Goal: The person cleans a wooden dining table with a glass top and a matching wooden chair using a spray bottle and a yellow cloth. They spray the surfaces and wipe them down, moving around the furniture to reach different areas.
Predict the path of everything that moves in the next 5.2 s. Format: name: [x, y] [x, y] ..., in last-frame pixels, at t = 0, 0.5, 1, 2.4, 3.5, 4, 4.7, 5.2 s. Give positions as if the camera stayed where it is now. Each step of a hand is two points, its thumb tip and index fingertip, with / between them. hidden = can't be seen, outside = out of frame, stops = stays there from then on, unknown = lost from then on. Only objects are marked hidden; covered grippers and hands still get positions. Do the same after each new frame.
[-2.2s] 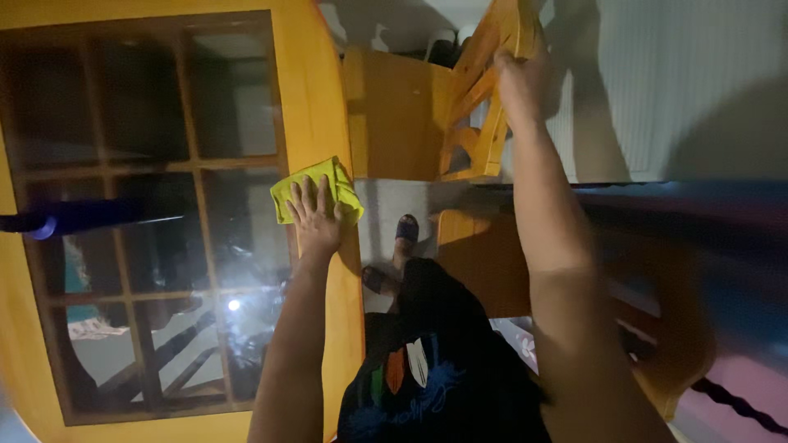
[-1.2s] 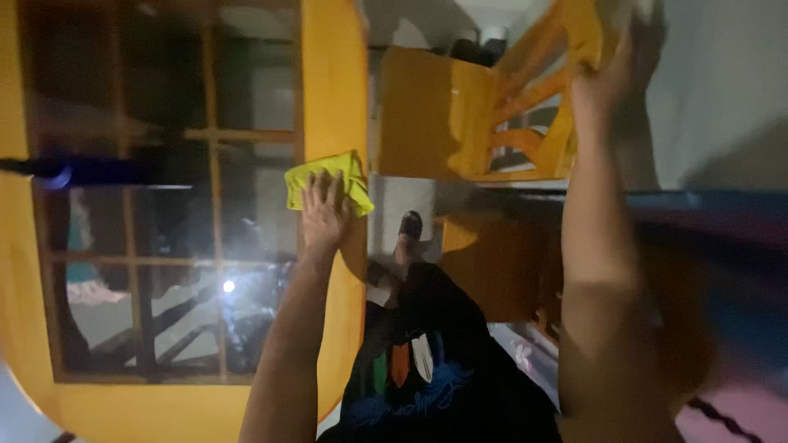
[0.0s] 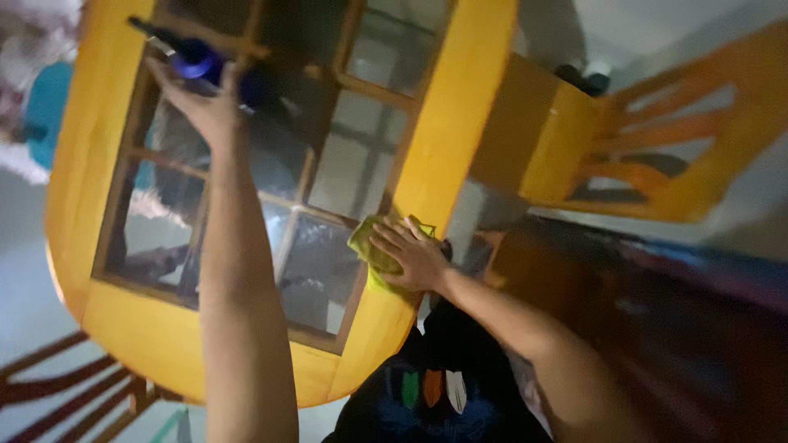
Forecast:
yellow cloth: [384, 250] [387, 265] [502, 269] [632, 306] [598, 271] [543, 257] [556, 240] [555, 216]
blue spray bottle: [203, 64] [229, 117] [491, 251] outside outside [441, 284] [444, 283] outside
left hand: [231, 72]/[152, 61] [213, 88]/[178, 72] [484, 200]/[474, 186] [734, 201]/[714, 177] [568, 186]/[580, 172] [336, 173]/[320, 171] [350, 188]/[300, 185] [521, 221]/[522, 202]
right hand: [379, 268]/[372, 233] [385, 284]/[375, 257] [516, 269]/[502, 259] [660, 306]/[641, 294] [634, 270]/[613, 257] [573, 246]/[551, 240] [589, 234]/[562, 225] [586, 218]/[561, 203]

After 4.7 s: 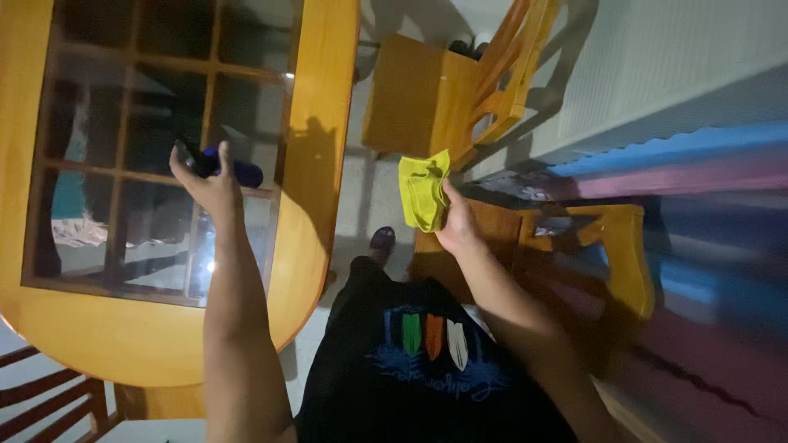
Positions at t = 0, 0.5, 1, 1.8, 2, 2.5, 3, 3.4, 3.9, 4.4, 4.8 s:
yellow cloth: [424, 190] [412, 164] [525, 116] [564, 184] [613, 110] [569, 96] [564, 122] [562, 105] [535, 210] [549, 181] [558, 162]
blue spray bottle: [225, 166] [452, 266] stops
wooden chair: [458, 96] [458, 96] [458, 96] [458, 96] [458, 96] [462, 164] [463, 172] [474, 170] [488, 149] [476, 161] [482, 182]
left hand: [225, 147]/[177, 145] [380, 168]/[389, 157] [514, 155]/[513, 137] [555, 197]/[575, 180] [591, 134]/[612, 116] [571, 103]/[562, 82] [570, 137]/[549, 116] [563, 128]/[559, 127] [547, 233]/[544, 218] [553, 205]/[554, 199] [560, 180]/[559, 174]
right hand: [447, 181]/[428, 176] [433, 161]/[417, 152] [585, 171]/[584, 154] [616, 185]/[585, 163] [605, 179]/[586, 157] [548, 179]/[543, 172] [546, 196]/[553, 186] [572, 194]/[563, 179] [595, 163]/[582, 151] [581, 178]/[555, 167] [593, 211]/[569, 198]

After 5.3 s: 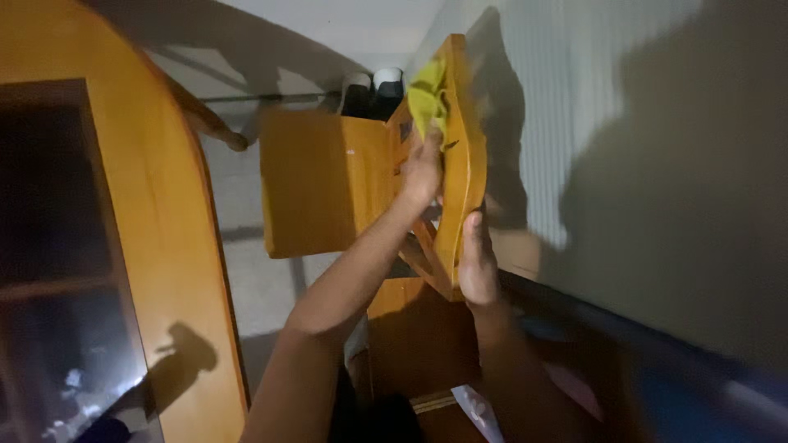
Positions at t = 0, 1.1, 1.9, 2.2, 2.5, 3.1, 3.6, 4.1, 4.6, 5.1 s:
yellow cloth: [428, 98] [438, 69] [428, 210] [436, 206] [448, 232] [438, 251] [430, 253] [443, 242] [443, 152] [424, 122]
wooden chair: [382, 178] [386, 152] [391, 235] [390, 237] [390, 212] [395, 226] [405, 234] [401, 226] [397, 198] [391, 136]
left hand: [435, 118]/[437, 111] [442, 118]/[448, 104] [445, 226]/[452, 222] [444, 232]/[454, 213] [456, 278]/[460, 245] [445, 284]/[447, 255] [428, 265]/[428, 255] [439, 263]/[443, 250] [448, 184]/[447, 162] [413, 129]/[419, 127]
right hand: [482, 214]/[450, 189] [501, 237]/[495, 205] [487, 201]/[481, 164] [487, 199]/[490, 161] [487, 223]/[487, 185] [482, 232]/[476, 193] [495, 254]/[515, 221] [487, 266]/[529, 225] [508, 225]/[535, 173] [490, 182]/[506, 149]

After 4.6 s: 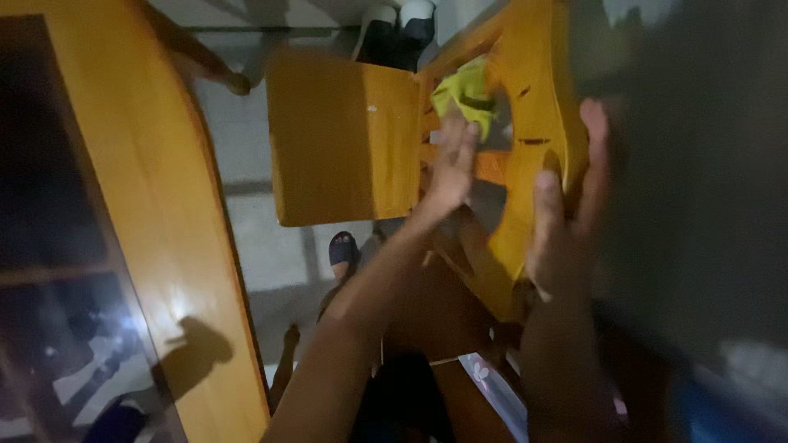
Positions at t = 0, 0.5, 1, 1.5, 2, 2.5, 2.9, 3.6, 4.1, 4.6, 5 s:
yellow cloth: [464, 98] [440, 64] [404, 76] [420, 109] [429, 75] [427, 116] [433, 148] [419, 165] [428, 153] [441, 183] [436, 200]
wooden chair: [419, 148] [401, 13] outside outside [441, 7] [449, 44] [443, 94] [419, 165] [404, 176] [407, 188] [419, 190]
left hand: [470, 136]/[468, 111] [428, 72]/[435, 71] [398, 73]/[395, 67] [422, 106]/[423, 103] [425, 85]/[426, 90] [433, 127]/[433, 134] [438, 156]/[439, 154] [428, 184]/[436, 180] [444, 190]/[447, 171] [444, 227]/[443, 206] [436, 220]/[436, 211]
right hand: [556, 181]/[592, 115] [533, 127]/[555, 85] [528, 113]/[544, 72] [528, 109]/[539, 78] [518, 100]/[525, 67] [525, 100]/[530, 67] [520, 112]/[529, 74] [522, 172]/[511, 135] [504, 192]/[498, 148] [525, 198]/[516, 150] [519, 279]/[512, 243]

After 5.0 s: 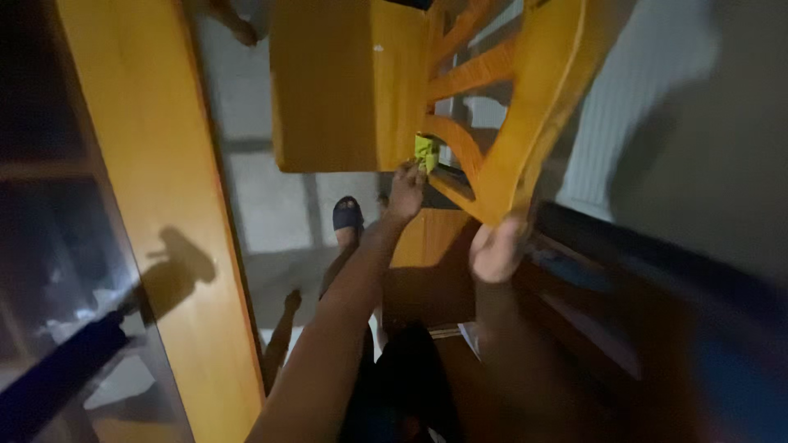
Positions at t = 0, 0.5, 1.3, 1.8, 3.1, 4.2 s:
yellow cloth: [425, 153] [425, 155] [404, 41] [342, 56] [387, 47] [304, 133]
wooden chair: [425, 89] [450, 127] stops
left hand: [424, 174]/[424, 165] [408, 193]/[419, 172] [423, 88]/[410, 56] [357, 93]/[340, 66] [394, 97]/[391, 63] [336, 156]/[324, 137]
right hand: [515, 215]/[509, 181] [447, 227]/[438, 228] [412, 232]/[409, 224] [420, 215]/[419, 204] [427, 207]/[431, 180] [389, 191]/[387, 177]

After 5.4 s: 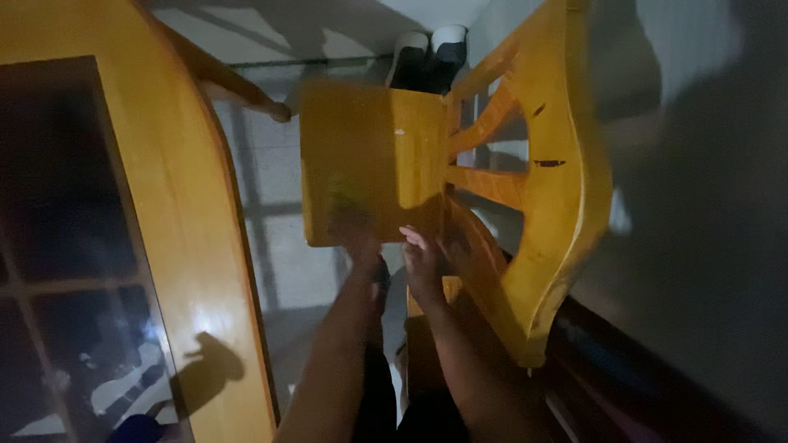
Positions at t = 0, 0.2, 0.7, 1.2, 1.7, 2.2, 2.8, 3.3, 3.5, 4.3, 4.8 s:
yellow cloth: [341, 197] [369, 184] [393, 199] [327, 195] [366, 194] [331, 168] [360, 233] [364, 196] [366, 223] [318, 311] [183, 388]
left hand: [377, 216]/[364, 203] [374, 201]/[365, 186] [408, 223]/[403, 210] [350, 202]/[340, 186] [360, 205]/[360, 186] [333, 209]/[318, 151] [379, 284]/[378, 256] [375, 238]/[375, 212] [361, 257]/[360, 228] [285, 332]/[287, 303] [175, 415]/[135, 395]
right hand: [406, 242]/[404, 228] [405, 244]/[404, 228] [408, 241]/[407, 229] [419, 242]/[414, 233] [396, 250]/[416, 220] [324, 359]/[361, 273] [396, 225]/[390, 174] [395, 250]/[393, 209] [388, 262]/[393, 218] [334, 309]/[335, 284] [193, 380]/[187, 364]

